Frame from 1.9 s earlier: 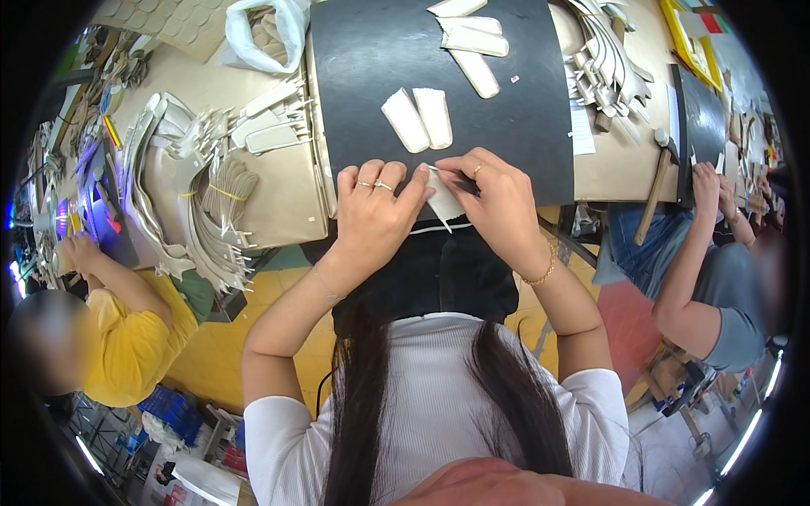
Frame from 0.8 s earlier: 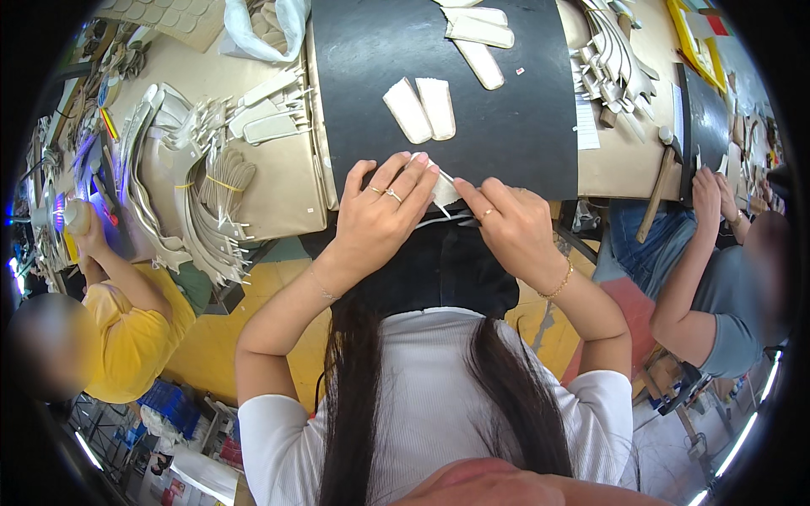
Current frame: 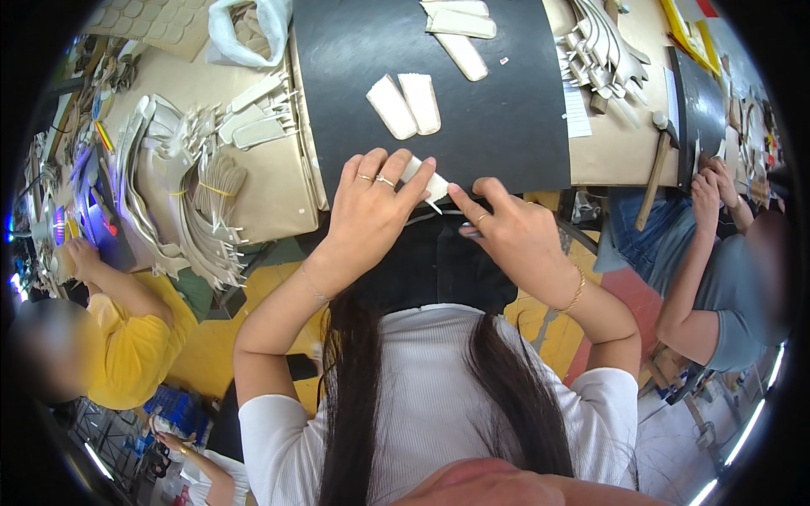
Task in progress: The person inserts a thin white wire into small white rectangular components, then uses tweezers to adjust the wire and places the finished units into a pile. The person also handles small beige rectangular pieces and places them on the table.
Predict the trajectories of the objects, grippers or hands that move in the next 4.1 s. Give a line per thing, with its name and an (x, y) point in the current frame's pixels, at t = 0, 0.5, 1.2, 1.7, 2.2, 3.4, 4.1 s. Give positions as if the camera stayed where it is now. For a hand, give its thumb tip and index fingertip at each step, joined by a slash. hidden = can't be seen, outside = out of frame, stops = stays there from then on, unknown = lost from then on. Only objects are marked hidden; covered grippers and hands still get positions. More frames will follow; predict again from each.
small white rounded leather piece: (425, 178) (405, 207) (276, 122) (246, 117) stops
small white rounded leather piece: (391, 108) (391, 108) (391, 108) (391, 108) (391, 108) (404, 163) (402, 164)
thin white wire-like strip: (433, 216) (434, 214) (397, 232) (476, 157) (488, 162) (404, 149) (391, 152)
black tweezer-like snips with purple handle: (470, 230) (470, 212) (514, 174) (558, 143) (514, 209) hidden hidden
left hand: (421, 196)/(424, 165) (407, 209)/(400, 200) (275, 123)/(263, 110) (452, 193)/(448, 192) (457, 189)/(450, 178) (414, 208)/(403, 170) (412, 209)/(406, 174)
right hand: (474, 225)/(465, 188) (458, 221)/(461, 191) (488, 171)/(490, 147) (525, 128)/(526, 103) (509, 140)/(513, 149) (426, 153)/(427, 159) (412, 151)/(420, 158)

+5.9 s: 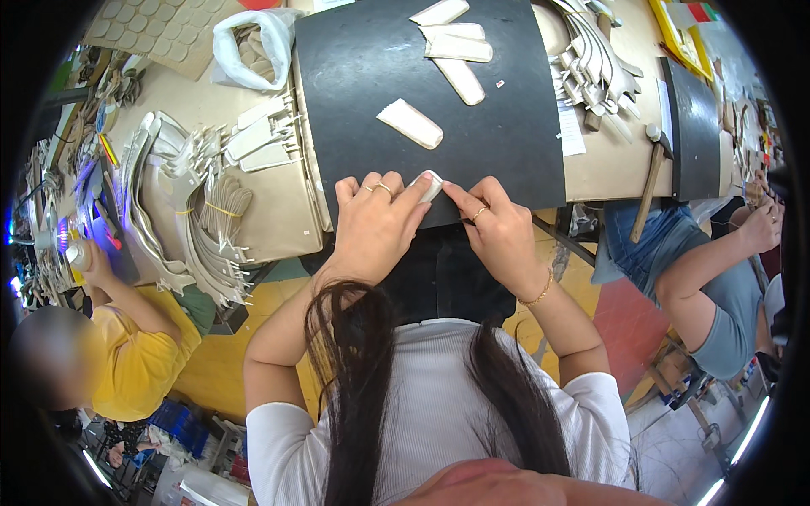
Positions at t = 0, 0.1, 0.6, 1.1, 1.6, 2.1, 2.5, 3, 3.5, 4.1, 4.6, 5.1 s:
small white rounded leather piece: (423, 190) (422, 186) (416, 197) (424, 195) (423, 193) (422, 194) (422, 194) (421, 193) (419, 194) (402, 181) (404, 182) (396, 188)
thin white wire-like strip: (437, 178) (436, 173) (388, 244) (422, 170) (416, 161) (418, 167) (416, 164) (396, 244) (394, 241) (379, 254) (377, 254) (406, 243)
black tweezer-like snips with purple handle: hidden hidden hidden (453, 187) (451, 170) (450, 192) (454, 178) hidden hidden hidden hidden (484, 196)
left hand: (421, 205)/(430, 176) (420, 202)/(428, 172) (410, 195)/(417, 170) (411, 190)/(408, 171) (412, 191)/(410, 169) (414, 190)/(410, 168) (415, 189)/(409, 171) (415, 189)/(407, 170) (412, 190)/(416, 163) (392, 187)/(395, 156) (397, 185)/(397, 152) (394, 189)/(377, 172)
right hand: (467, 211)/(446, 184) (467, 209)/(445, 180) (460, 200)/(444, 174) (441, 186)/(438, 170) (427, 164)/(428, 154) (443, 196)/(432, 173) (427, 172)/(429, 156) (449, 207)/(433, 184) (442, 208)/(430, 181) (451, 205)/(432, 188) (450, 209)/(430, 187) (462, 201)/(472, 167)

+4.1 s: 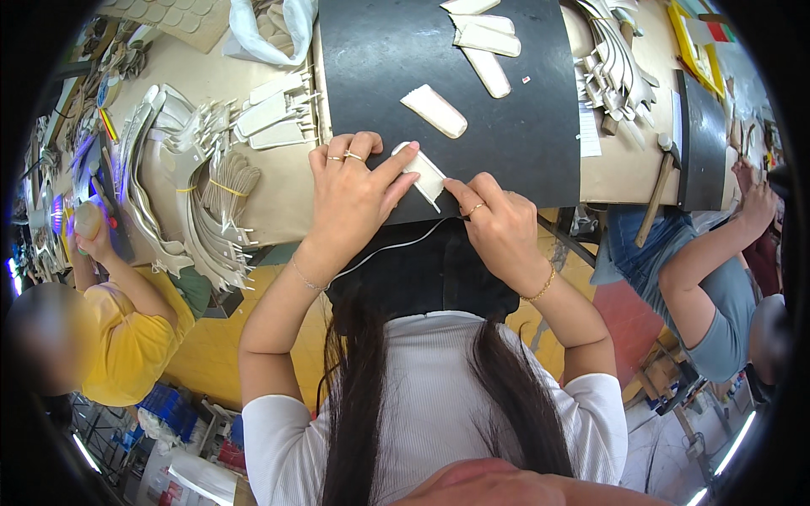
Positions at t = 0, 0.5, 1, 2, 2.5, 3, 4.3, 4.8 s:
small white rounded leather piece: (420, 173) (422, 174) (412, 180) (374, 161) (296, 123) stops
thin white wire-like strip: (391, 247) (389, 247) (419, 237) (416, 245) (459, 169) (440, 215) (525, 257) (485, 261)
black tweezer-like snips with purple handle: hidden hidden (503, 195) (498, 167) (497, 115) hidden hidden (699, 191)
left hand: (407, 179)/(414, 148) (414, 177)/(416, 143) (409, 182)/(393, 162) (362, 170)/(340, 157) (472, 185)/(472, 181) (468, 161)/(469, 171) (312, 291)/(309, 293) (371, 247)/(369, 238)
right hand: (467, 202)/(450, 183) (466, 205)/(447, 181) (481, 198)/(494, 165) (479, 166)/(481, 132) (469, 129)/(455, 72) (469, 159)/(461, 150) (758, 210)/(745, 209) (692, 201)/(679, 194)

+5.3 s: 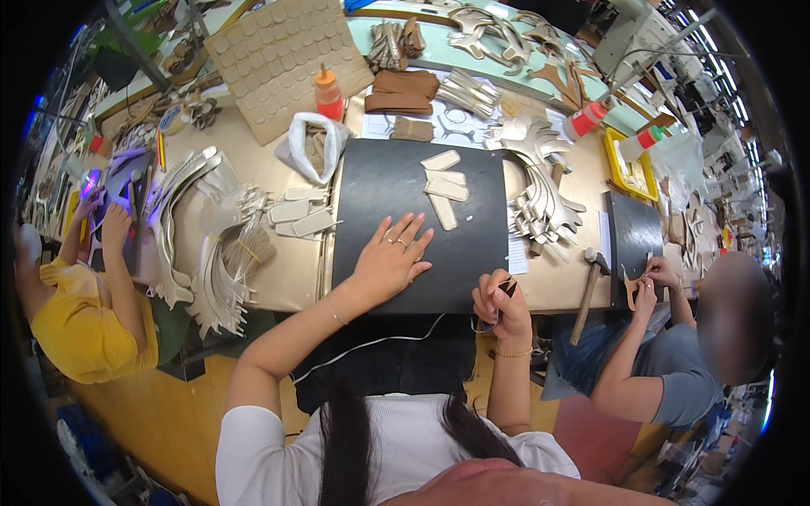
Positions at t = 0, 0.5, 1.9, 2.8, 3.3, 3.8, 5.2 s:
small white rounded leather piece: (403, 249) (401, 261) (406, 267) (415, 271) (416, 271) (406, 275) (408, 282)
thin white wire-like strip: (395, 338) (407, 336) (406, 329) (412, 328) (422, 328) (417, 254) (409, 267)
black tweezer-like snips with purple handle: (502, 296) (462, 274) (434, 262) (456, 276) (443, 297) (440, 268) hidden
left hand: (425, 266)/(430, 232) (396, 297)/(394, 268) (398, 302)/(396, 273) (398, 288)/(417, 263) (397, 284)/(417, 262) (399, 273)/(403, 255) (402, 285)/(403, 265)
right hand: (497, 290)/(489, 293) (436, 270)/(434, 269) (415, 258)/(424, 270) (439, 272)/(439, 265) (446, 297)/(429, 268) (430, 264)/(428, 249) (425, 298)/(413, 271)

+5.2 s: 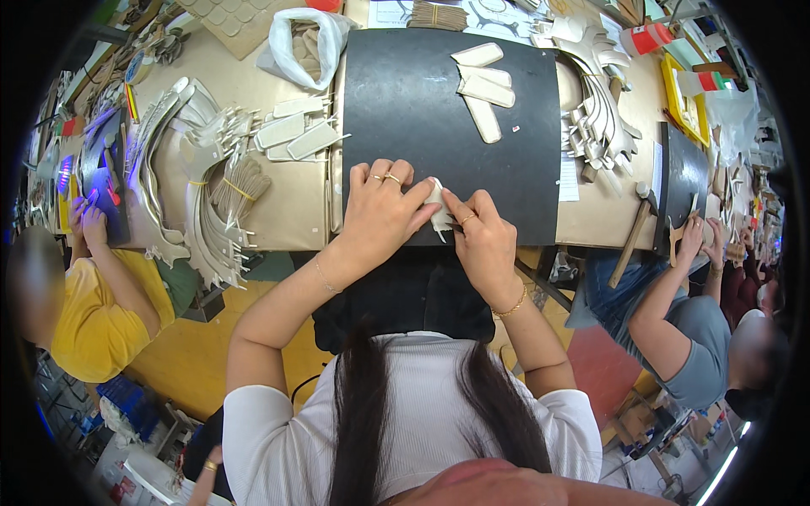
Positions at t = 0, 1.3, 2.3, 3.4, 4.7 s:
small white rounded leather piece: (438, 206) (429, 195) (410, 224) (293, 133) (293, 133)
bunch of white leather pieces: (485, 89) (485, 89) (485, 89) (485, 89) (405, 132)
thin white wire-like strip: (438, 185) (448, 205) (451, 218) (476, 214) (527, 230)
black tweezer-like snips with purple handle: hidden (456, 233) (468, 234) (518, 197) (579, 218)
left hand: (430, 207)/(431, 184) (414, 198)/(418, 172) (397, 230)/(389, 223) (477, 230)/(481, 220) (411, 156)/(404, 136)
right hand: (457, 222)/(444, 191) (465, 231)/(453, 207) (462, 239)/(470, 214) (493, 185)/(499, 152) (572, 190)/(566, 190)

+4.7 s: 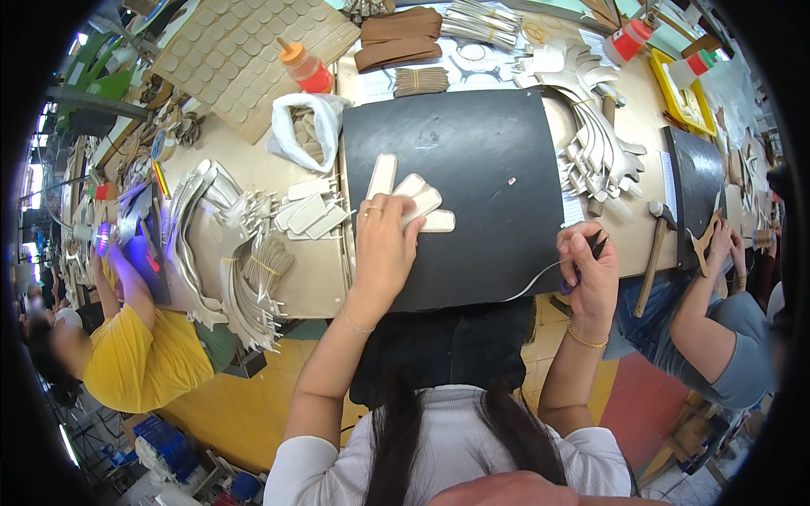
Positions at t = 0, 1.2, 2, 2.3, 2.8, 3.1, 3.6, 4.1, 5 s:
small white rounded leather piece: hidden (445, 285) (450, 290) (454, 284) (454, 283) (462, 282) (462, 283) (456, 277) (450, 292)
thin white wire-like strip: (534, 280) (446, 273) (440, 281) (459, 273) (468, 271) (476, 269) (473, 318) (470, 309) (454, 260)
black tweezer-like snips with purple handle: (585, 258) (484, 271) hidden hidden hidden hidden hidden hidden hidden
left hand: (419, 222)/(410, 204) (438, 318)/(435, 289) (427, 317)/(434, 292) (429, 312)/(434, 290) (441, 310)/(447, 285) (443, 302)/(464, 274) (444, 299)/(464, 270) (442, 282)/(440, 259) (438, 295)/(438, 272)
right hand: (574, 232)/(570, 231) (456, 271)/(461, 274) (452, 276)/(464, 278) (477, 267)/(491, 263) (479, 266)/(494, 262) (488, 271)/(491, 267) (497, 304)/(477, 278) (477, 268)/(471, 241) (460, 264)/(466, 257)

